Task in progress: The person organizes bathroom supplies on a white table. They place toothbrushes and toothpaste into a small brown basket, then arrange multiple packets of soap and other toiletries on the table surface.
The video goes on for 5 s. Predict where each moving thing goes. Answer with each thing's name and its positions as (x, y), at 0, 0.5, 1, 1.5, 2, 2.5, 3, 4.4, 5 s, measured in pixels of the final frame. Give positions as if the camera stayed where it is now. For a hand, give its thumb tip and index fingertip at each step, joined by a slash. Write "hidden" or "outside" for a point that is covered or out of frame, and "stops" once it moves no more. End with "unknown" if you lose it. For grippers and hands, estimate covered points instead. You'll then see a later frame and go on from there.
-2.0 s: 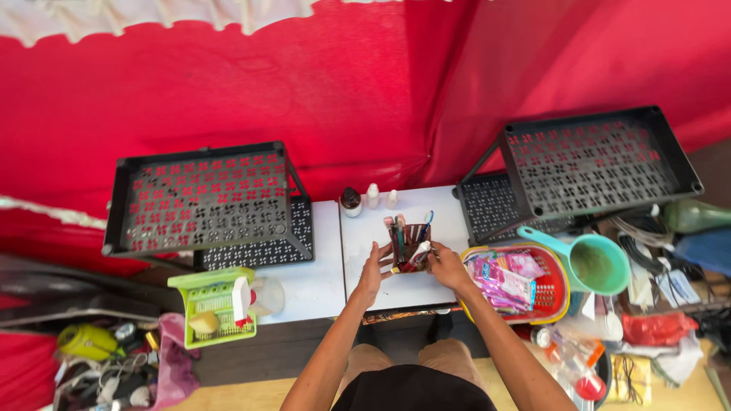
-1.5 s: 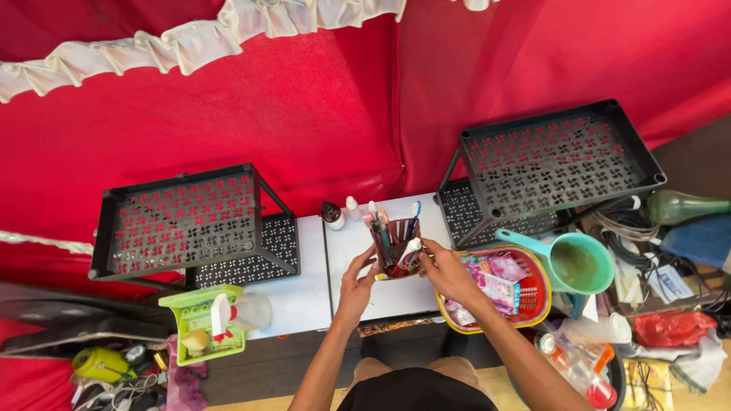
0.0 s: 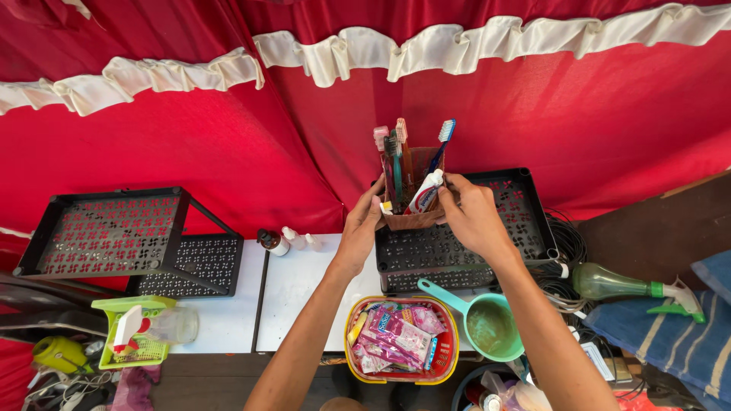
brown basket with toothbrushes and toothpaste: (411, 194) (403, 196) (401, 202) (405, 209) stops
small pale yellow tube: (356, 328) (356, 328) (356, 328) (356, 328) (356, 328) (356, 328) (353, 342) (272, 290) (275, 289)
left hand: (376, 196)/(384, 176) (368, 200)/(375, 182) (358, 205)/(366, 189) (328, 295)/(333, 297) (331, 363)/(334, 360) (337, 344)/(350, 341) (326, 341)/(337, 341) (265, 306)/(268, 298) (317, 339)/(324, 338)
right hand: (442, 188)/(436, 183) (430, 191)/(425, 182) (430, 195)/(432, 183) (451, 366)/(448, 355) (409, 403)/(408, 395) (367, 351)/(372, 351) (358, 340)/(366, 341) (273, 303)/(281, 306) (352, 363)/(354, 360)

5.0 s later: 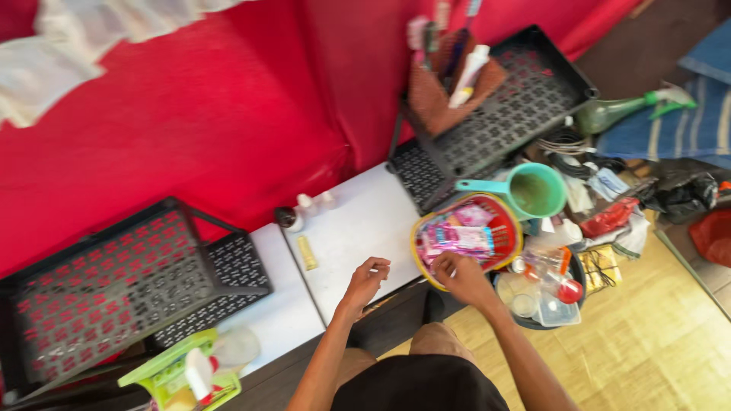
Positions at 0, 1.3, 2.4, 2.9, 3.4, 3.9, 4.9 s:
bundle of pink SoSoft sachets: (457, 239) (452, 241) (443, 244) (437, 248) (456, 229) (488, 210) (468, 198)
left hand: (385, 271)/(388, 267) (418, 272)/(412, 266) (423, 261)/(415, 255) (418, 272)/(417, 266) (455, 251)/(427, 240) (471, 223)/(468, 213) (440, 196)/(451, 185)
right hand: (437, 270)/(436, 267) (469, 247)/(461, 214) (470, 263)/(453, 231) (458, 261)/(446, 229) (476, 237)/(469, 215) (515, 222)/(504, 202) (476, 221)/(482, 191)

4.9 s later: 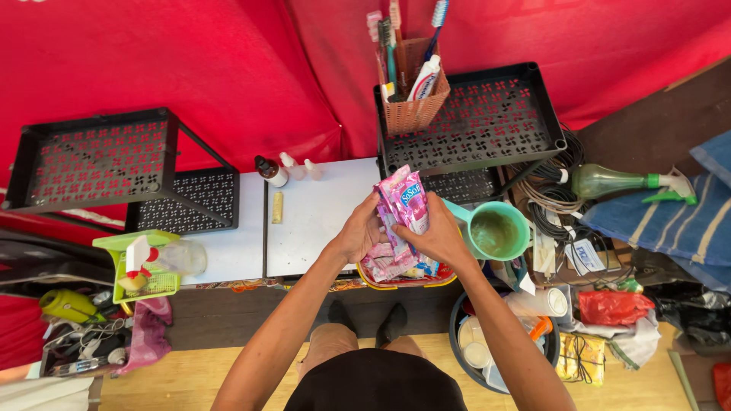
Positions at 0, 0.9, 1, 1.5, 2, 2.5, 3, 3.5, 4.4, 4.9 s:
bundle of pink SoSoft sachets: (402, 205) (375, 189) (385, 192) (352, 271) (284, 226) (320, 229) (331, 251) (294, 259) (293, 247) (293, 247)
left hand: (374, 194)/(397, 190) (330, 253)/(361, 287) (321, 247)/(362, 269) (286, 238)/(310, 227) (231, 224)/(282, 209) (299, 210)/(310, 203) (309, 226)/(314, 225) (267, 262)/(274, 265) (292, 222)/(293, 217) (362, 213)/(358, 206)
right hand: (394, 228)/(417, 203) (354, 216)/(380, 189) (354, 218)/(381, 187) (323, 282)/(343, 259) (258, 256)/(302, 220) (311, 228)/(329, 209) (327, 250)/(330, 240) (289, 256)/(300, 247) (301, 229)/(306, 220) (434, 238)/(439, 234)

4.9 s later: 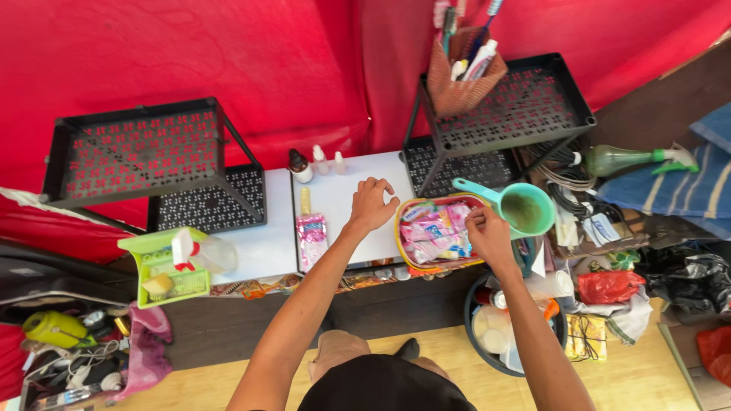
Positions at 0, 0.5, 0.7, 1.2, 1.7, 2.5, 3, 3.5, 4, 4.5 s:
strip of pink sachets with yellow labels: (435, 232) (432, 229) (432, 232) (449, 225) (493, 185) (493, 198) (499, 187) (504, 185) (540, 168) (541, 201)
left hand: (395, 202)/(390, 195) (417, 219)/(410, 213) (414, 220)/(408, 214) (412, 202)/(415, 199) (471, 224)/(466, 205) (475, 215)/(476, 191) (470, 208)/(478, 179) (486, 195)/(486, 168) (443, 205)/(448, 213) (443, 193)/(451, 197)
right hand: (469, 220)/(471, 216) (445, 238)/(440, 222) (436, 239)/(431, 222) (477, 213)/(475, 205) (522, 180)/(514, 172) (553, 173)/(544, 166) (531, 177)/(547, 159) (525, 171)/(521, 162) (551, 159)/(546, 142) (606, 185)/(599, 162)

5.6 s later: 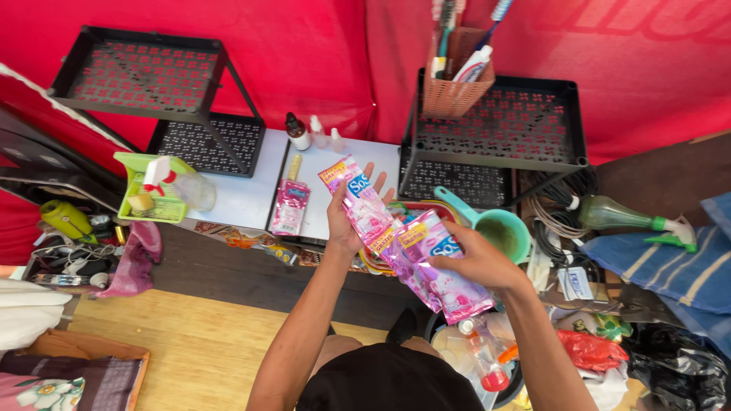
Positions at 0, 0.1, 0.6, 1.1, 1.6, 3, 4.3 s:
strip of pink sachets with yellow labels: (405, 242) (378, 237) (299, 228) (298, 219) (353, 221) (311, 238) (303, 219)
left hand: (343, 180)/(371, 165) (325, 175)/(349, 158) (260, 170)/(279, 153) (276, 168)/(294, 157) (309, 181)/(346, 184) (299, 220)/(311, 221) (272, 226)/(271, 214)
right hand: (428, 264)/(430, 224) (402, 261)/(405, 220) (316, 251)/(328, 234) (306, 241)/(315, 221) (345, 209)/(352, 195) (312, 232)/(320, 230) (306, 217)/(327, 205)

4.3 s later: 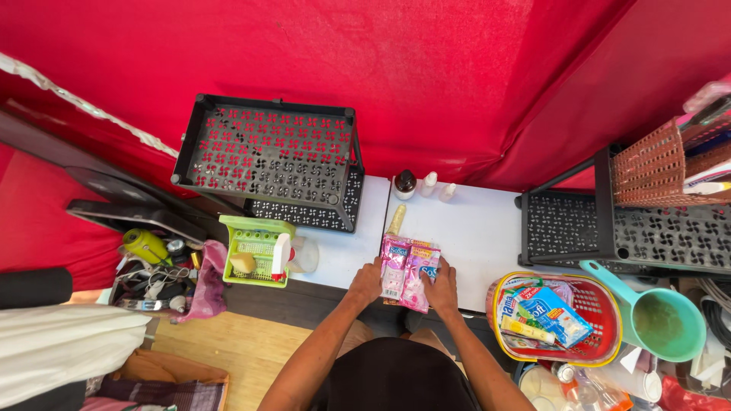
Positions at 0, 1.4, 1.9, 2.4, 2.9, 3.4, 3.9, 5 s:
strip of pink sachets with yellow labels: (420, 276) (441, 269) stops
blue soap packet: (555, 316) (555, 316) (549, 290) (563, 294) (559, 287) (481, 295) (473, 274) (431, 257)
yellow and white tube: (528, 330) (528, 330) (528, 330) (528, 330) (524, 327) (521, 324) (522, 317) (569, 272)
left hand: (380, 280)/(378, 264) (505, 309)/(501, 294) (499, 294)/(496, 289) (505, 281)/(500, 278) (569, 288)/(562, 276) (486, 295)/(477, 280) (472, 270)/(470, 257) (433, 256)/(428, 246)
right hand: (422, 273)/(442, 257) (590, 374)/(601, 368) (563, 306)/(583, 287) (586, 300)/(582, 276) (582, 292)/(573, 288) (530, 338)/(528, 320) (532, 322)/(534, 307) (555, 285)/(557, 273)

